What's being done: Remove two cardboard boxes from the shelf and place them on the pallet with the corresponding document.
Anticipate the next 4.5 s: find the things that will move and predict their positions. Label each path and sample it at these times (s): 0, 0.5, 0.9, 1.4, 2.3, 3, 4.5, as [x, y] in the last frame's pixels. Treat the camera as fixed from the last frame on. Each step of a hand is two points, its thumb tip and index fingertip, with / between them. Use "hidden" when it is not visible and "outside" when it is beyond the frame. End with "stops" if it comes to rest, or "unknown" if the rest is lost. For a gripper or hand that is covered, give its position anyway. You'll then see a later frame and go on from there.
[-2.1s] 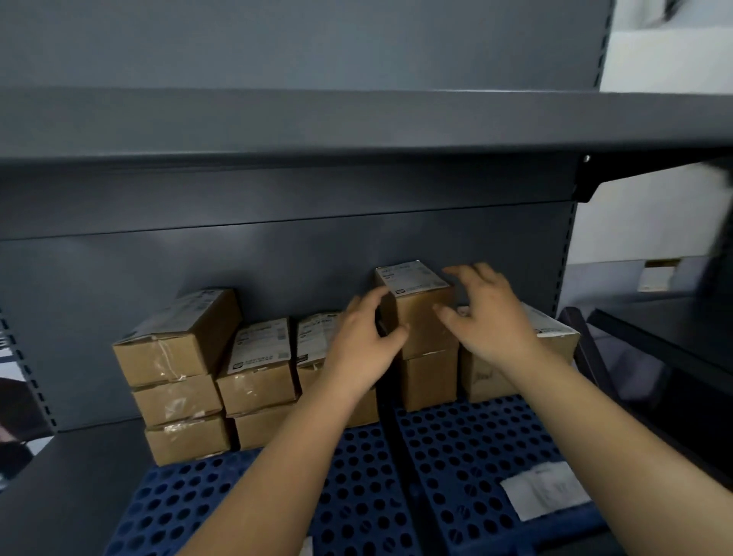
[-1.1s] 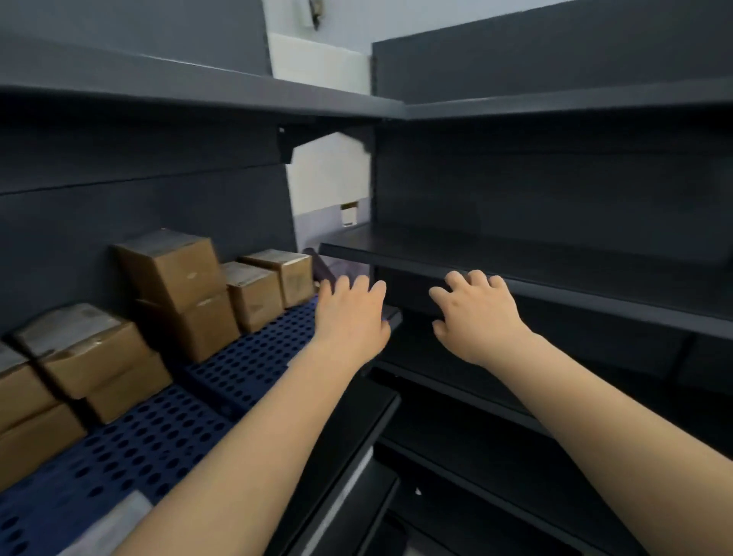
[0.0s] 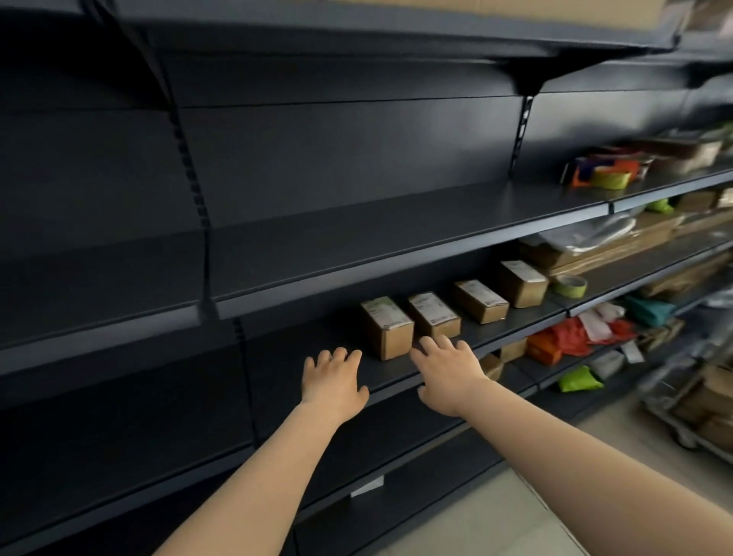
tall cardboard box with green-stained label: [387, 327] [387, 327] [387, 327] [387, 325] [388, 333] [286, 415] hidden
small flat cardboard box with white label: [434, 315] [434, 315] [434, 315] [433, 313] [416, 330] [326, 384] hidden
left hand: [367, 383]/[359, 343] [400, 334]/[387, 313] [410, 324]/[388, 309] [400, 318]/[374, 313] [405, 333]/[384, 330] [311, 419]/[287, 422] unknown
right hand: [415, 380]/[409, 348] [439, 334]/[434, 310] [454, 319]/[443, 302] [441, 316]/[438, 299] [429, 331]/[427, 316] [347, 386]/[334, 361] unknown

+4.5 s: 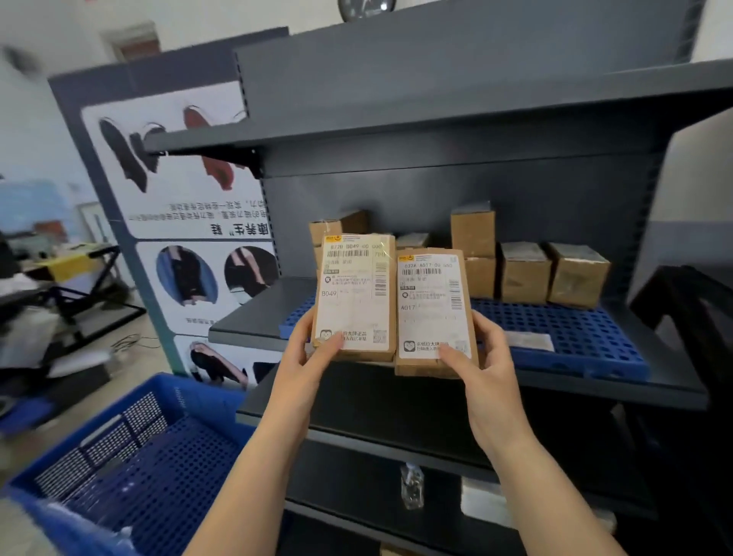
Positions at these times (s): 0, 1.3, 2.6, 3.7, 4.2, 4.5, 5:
tall cardboard box with green-stained label: [356, 297] [281, 196] [335, 184] [550, 214] [534, 224] [527, 227] [526, 229]
small flat cardboard box with white label: [433, 311] [364, 201] [371, 230] stops
left hand: [347, 338]/[332, 305] [267, 212]/[272, 205] [319, 202]/[323, 188] [544, 232]/[523, 205] [518, 244]/[511, 211] [507, 243]/[501, 218] [523, 248]/[519, 223]
right hand: [436, 344]/[464, 304] [373, 202]/[388, 195] [339, 206]/[350, 184] [547, 229]/[571, 203] [532, 234]/[551, 207] [527, 235]/[547, 211] [547, 240]/[567, 208]

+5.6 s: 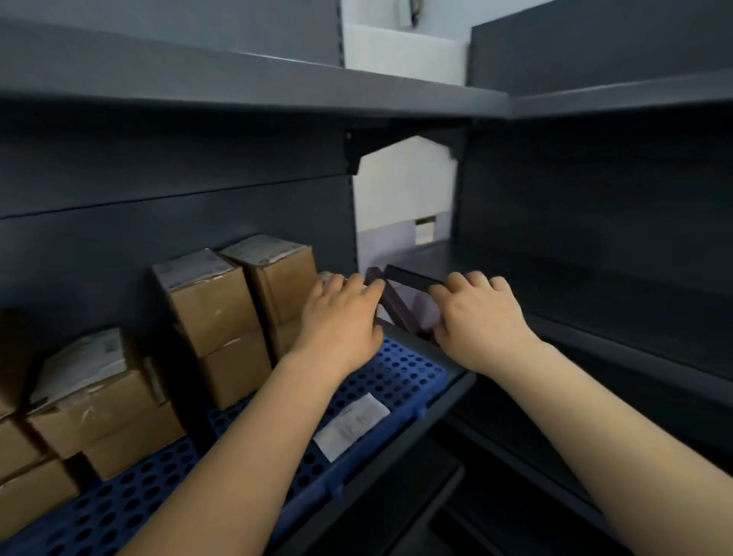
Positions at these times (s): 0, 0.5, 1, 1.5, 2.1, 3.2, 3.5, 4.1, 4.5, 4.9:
left hand: [383, 314]/[383, 266] [662, 402]/[677, 325] unknown
right hand: [429, 315]/[428, 288] outside unknown

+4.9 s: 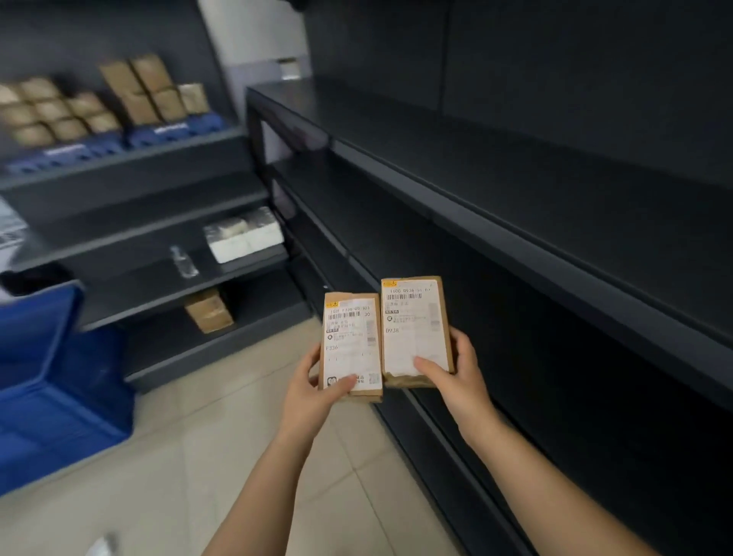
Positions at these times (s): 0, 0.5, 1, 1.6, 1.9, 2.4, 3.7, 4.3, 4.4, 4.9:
small flat cardboard box with white label: [352, 345] [161, 259] [105, 199] [98, 150] [84, 140] [46, 116] [44, 84] [49, 85] stops
large taped cardboard box with white label: [415, 330] [212, 222] [142, 158] [136, 119] [117, 109] [77, 91] [61, 55] [66, 67] stops
left hand: [355, 376]/[329, 338] [157, 280]/[117, 253] [101, 213]/[58, 188] [100, 155]/[65, 135] [81, 141]/[47, 127] [52, 123]/[16, 100] [48, 81]/[18, 69] [46, 77]/[15, 69] [45, 75]/[14, 68] [47, 73]/[23, 66]
right hand: [412, 360]/[436, 325] [211, 244]/[224, 209] [148, 169]/[157, 150] [148, 129]/[148, 115] [124, 117]/[127, 103] [82, 95]/[89, 85] [71, 64]/[73, 51] [77, 68]/[80, 64] stops

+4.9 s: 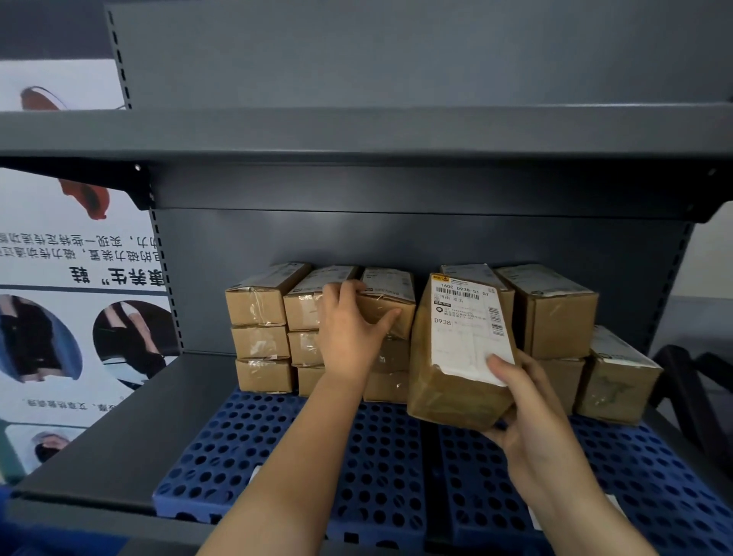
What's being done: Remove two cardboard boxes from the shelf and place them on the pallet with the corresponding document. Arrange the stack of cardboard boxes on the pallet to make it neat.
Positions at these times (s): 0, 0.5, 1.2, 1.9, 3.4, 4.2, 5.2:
large taped cardboard box with white label: [463, 351] [476, 350] [594, 362] [699, 305] [614, 316] stops
left hand: [398, 309]/[364, 286] [406, 301]/[391, 287] [576, 385]/[556, 334] [704, 325]/[648, 273] [420, 376]/[407, 332] [238, 391]/[216, 360] [255, 341]/[251, 311]
right hand: [485, 356]/[488, 339] [505, 360]/[504, 341] [672, 413]/[625, 364] outside/[717, 291] [515, 374]/[519, 323] [372, 386]/[410, 346] [353, 355]/[408, 339]

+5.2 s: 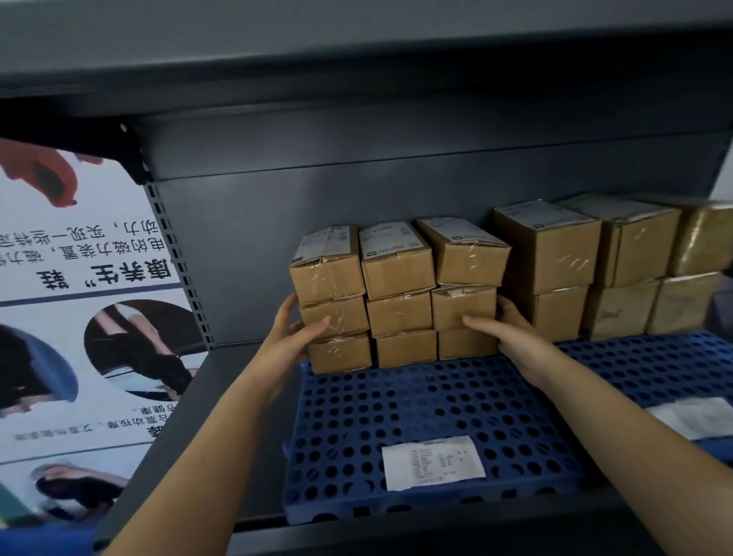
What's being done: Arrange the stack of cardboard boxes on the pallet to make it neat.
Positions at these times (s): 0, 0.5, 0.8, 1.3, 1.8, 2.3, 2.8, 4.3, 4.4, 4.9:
left hand: [337, 318]/[306, 288] [325, 318]/[287, 274] [296, 289]/[293, 267] [297, 276]/[298, 258] [301, 260]/[295, 246] [307, 258]/[302, 248] [307, 257]/[303, 247] [320, 272]/[312, 247] [326, 271]/[318, 247] [324, 270]/[312, 241]
right hand: [454, 314]/[481, 290] [468, 316]/[507, 261] [476, 315]/[489, 252] [475, 263]/[485, 240] [469, 233]/[471, 223] [474, 235]/[476, 227] [471, 233]/[475, 227] [449, 264]/[448, 230] stops

